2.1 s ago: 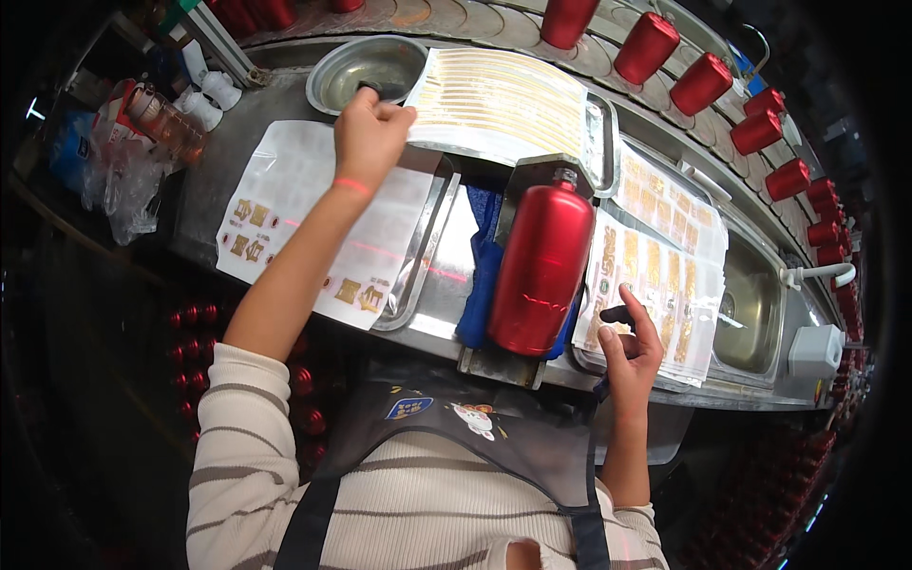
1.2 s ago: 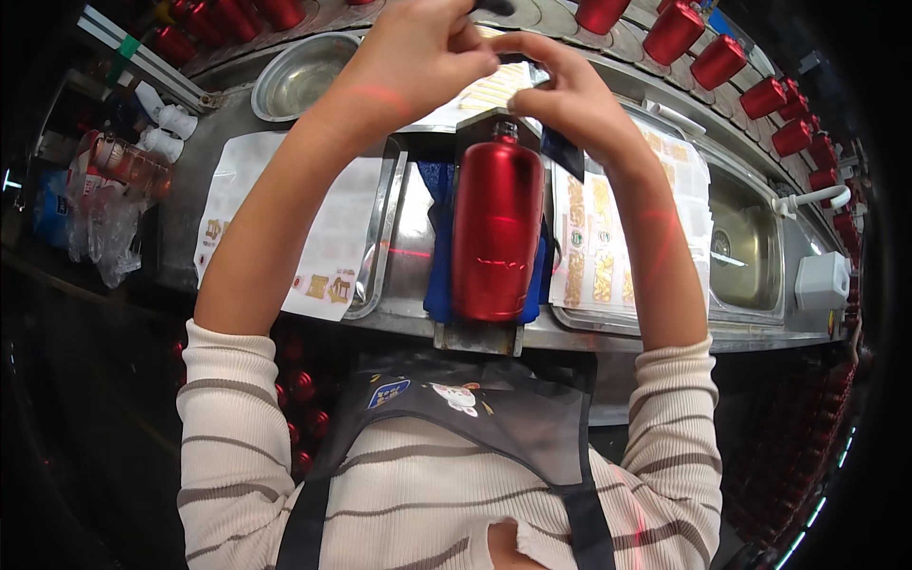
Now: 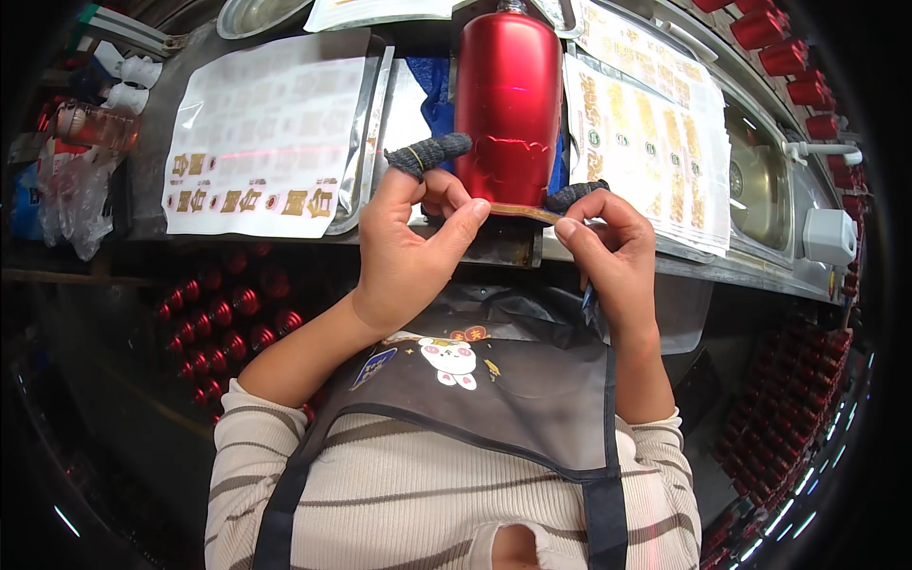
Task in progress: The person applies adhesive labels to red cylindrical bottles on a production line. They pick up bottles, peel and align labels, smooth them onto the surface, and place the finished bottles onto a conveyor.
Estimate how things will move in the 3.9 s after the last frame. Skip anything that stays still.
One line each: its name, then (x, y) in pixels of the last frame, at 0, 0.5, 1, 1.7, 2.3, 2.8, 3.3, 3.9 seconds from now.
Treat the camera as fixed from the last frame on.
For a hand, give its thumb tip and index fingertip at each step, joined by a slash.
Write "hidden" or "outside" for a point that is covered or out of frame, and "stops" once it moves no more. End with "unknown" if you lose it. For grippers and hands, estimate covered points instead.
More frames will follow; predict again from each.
thin gold label strip: (522, 211) (524, 214) (524, 214) (521, 214) (503, 213) (508, 210) (527, 213) (509, 212)
small dark blue scraper card: (589, 302) (594, 304) (592, 306) (584, 302) (578, 296) (573, 291) (579, 294) (576, 298)
left hand: (480, 211)/(460, 143) (481, 214)/(464, 145) (484, 211)/(463, 142) (475, 209)/(447, 148) (452, 210)/(436, 158) (447, 249)/(465, 207) (455, 243)/(488, 207) (478, 224)/(480, 153)
right hand: (559, 224)/(566, 231) (563, 226)/(569, 232) (562, 225)/(569, 232) (554, 217)/(566, 229) (524, 214)/(555, 227) (542, 215)/(560, 224) (556, 219)/(565, 228) (549, 224)/(554, 225)

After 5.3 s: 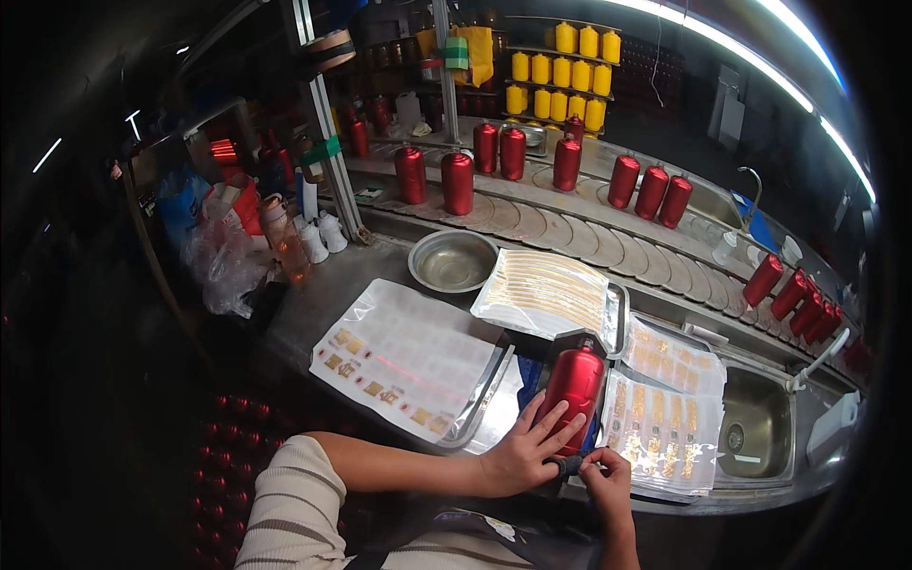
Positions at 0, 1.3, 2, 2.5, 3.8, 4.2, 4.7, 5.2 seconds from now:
left hand: (553, 466)/(553, 455) (512, 470)/(524, 451) (540, 454)/(558, 424) (516, 471)/(529, 453) (515, 469)/(524, 449) (542, 470)/(555, 460) (536, 466)/(546, 429) (520, 476)/(527, 457)

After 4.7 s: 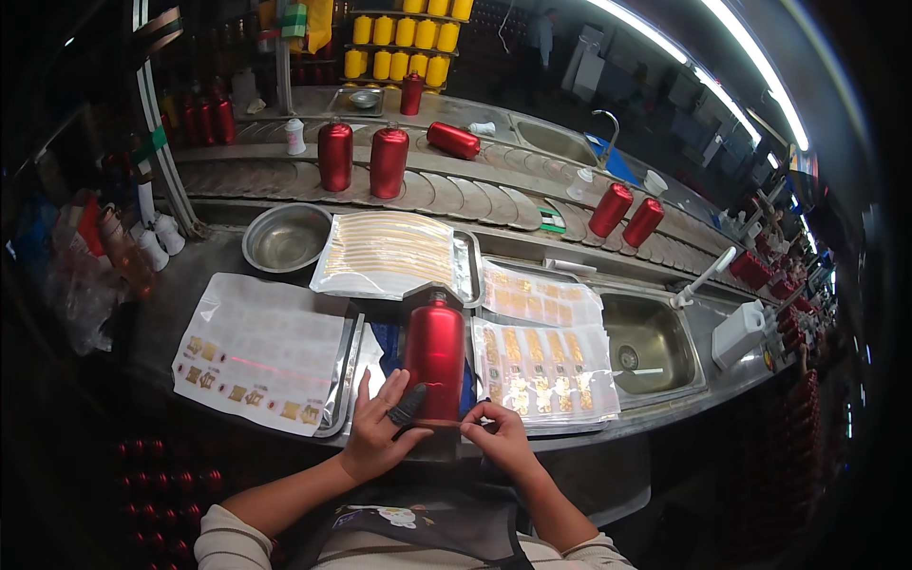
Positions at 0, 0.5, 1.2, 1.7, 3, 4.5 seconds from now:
small dark blue scraper card: hidden hidden hidden hidden (496, 464) (470, 470)
left hand: (425, 434)/(421, 394) (412, 447)/(412, 427) (422, 435)/(416, 388) (407, 444)/(408, 422) (423, 444)/(424, 424) (430, 424)/(434, 394)

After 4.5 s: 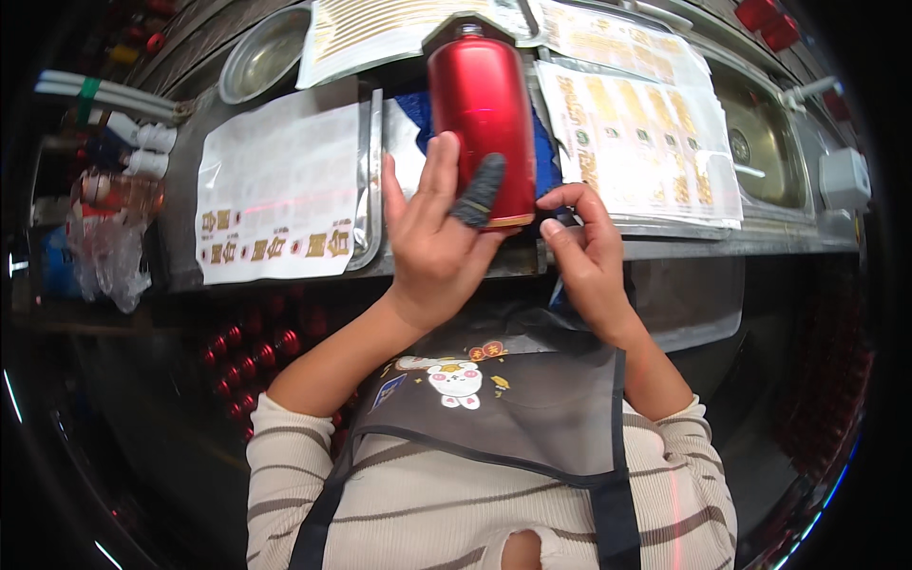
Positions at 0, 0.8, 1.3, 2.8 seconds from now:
left hand: (499, 226)/(497, 181) (467, 264)/(461, 228) (457, 265)/(451, 223) (491, 224)/(475, 151)
right hand: (543, 228)/(546, 211) (501, 222)/(536, 188) (495, 224)/(530, 188) (542, 265)/(538, 243)

